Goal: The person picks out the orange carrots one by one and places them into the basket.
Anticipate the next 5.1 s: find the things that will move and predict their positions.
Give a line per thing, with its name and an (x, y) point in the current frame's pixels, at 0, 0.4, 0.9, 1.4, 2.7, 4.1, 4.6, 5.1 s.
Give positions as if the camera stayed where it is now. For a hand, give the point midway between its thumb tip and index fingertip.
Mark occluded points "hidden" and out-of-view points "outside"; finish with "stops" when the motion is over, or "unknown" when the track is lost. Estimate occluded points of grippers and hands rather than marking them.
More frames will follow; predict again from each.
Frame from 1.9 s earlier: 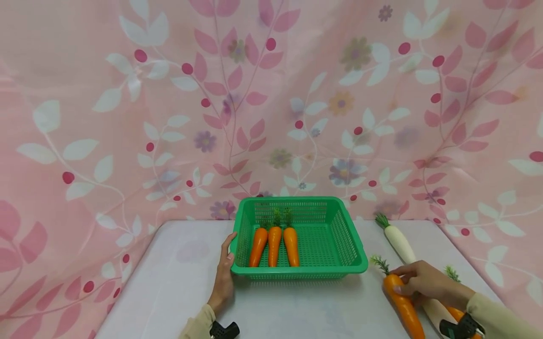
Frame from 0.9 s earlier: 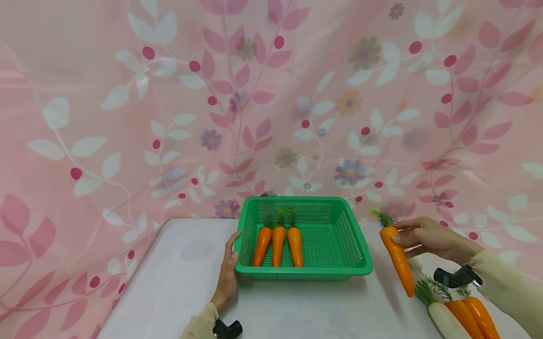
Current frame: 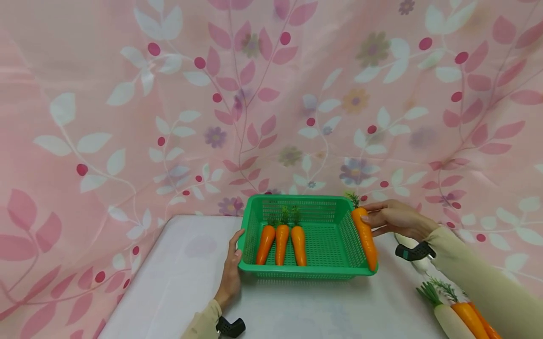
orange carrot with green top: (366, 236) (347, 235) (332, 237) (323, 242) (316, 246) stops
right hand: (359, 214) (341, 214) (327, 218) (318, 226) (311, 233) (308, 234) (306, 233) (312, 231)

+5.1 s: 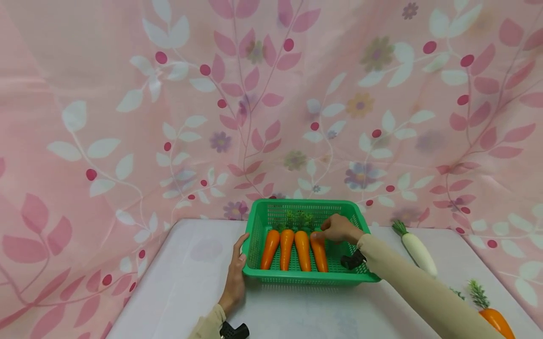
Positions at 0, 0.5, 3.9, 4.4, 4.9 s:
right hand: (317, 235) (341, 226) unknown

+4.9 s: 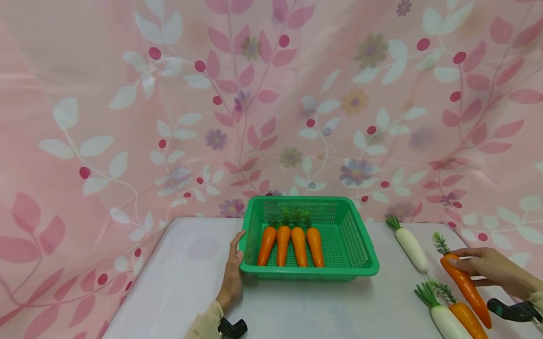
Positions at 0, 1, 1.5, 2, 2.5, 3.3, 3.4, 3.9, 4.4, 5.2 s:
darker orange carrot with green top: hidden (402, 248) (377, 234) (358, 230) (343, 229) (331, 242) (331, 242) (331, 245) stops

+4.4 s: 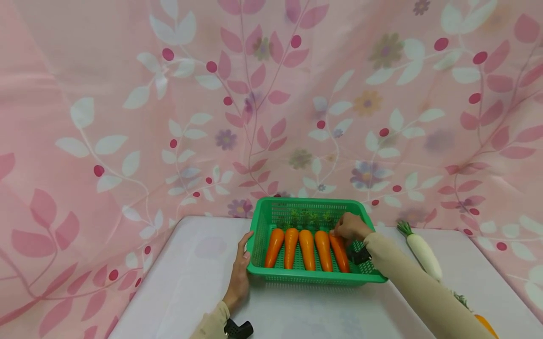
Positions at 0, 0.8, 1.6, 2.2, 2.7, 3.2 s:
right hand: (332, 237) (331, 239) (330, 239) (337, 232) (360, 229) (389, 238)

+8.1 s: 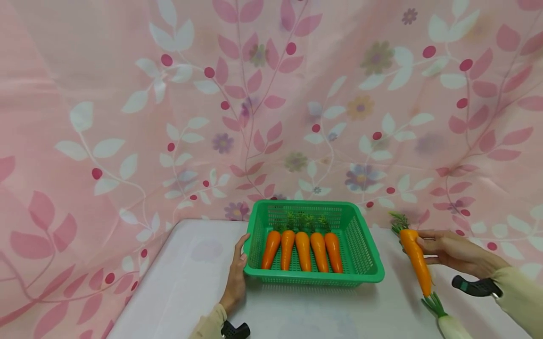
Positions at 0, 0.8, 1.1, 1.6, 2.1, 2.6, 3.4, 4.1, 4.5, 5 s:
lighter orange carrot with green top: (417, 259) (384, 244) (371, 242) (357, 239) (345, 243) (342, 246) (343, 247) stops
right hand: (412, 239) (378, 226) (368, 224) (354, 223) (345, 225) (338, 230) (339, 236) (335, 240) stops

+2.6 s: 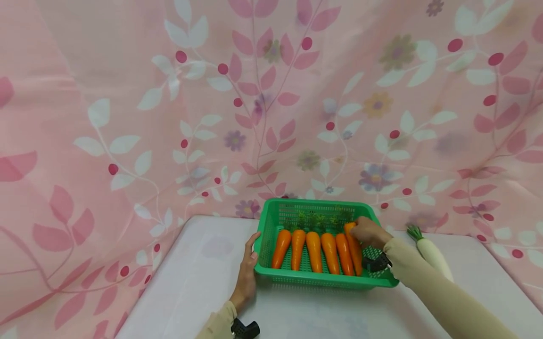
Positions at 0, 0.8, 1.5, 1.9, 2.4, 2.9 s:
right hand: (351, 231) (352, 237) stops

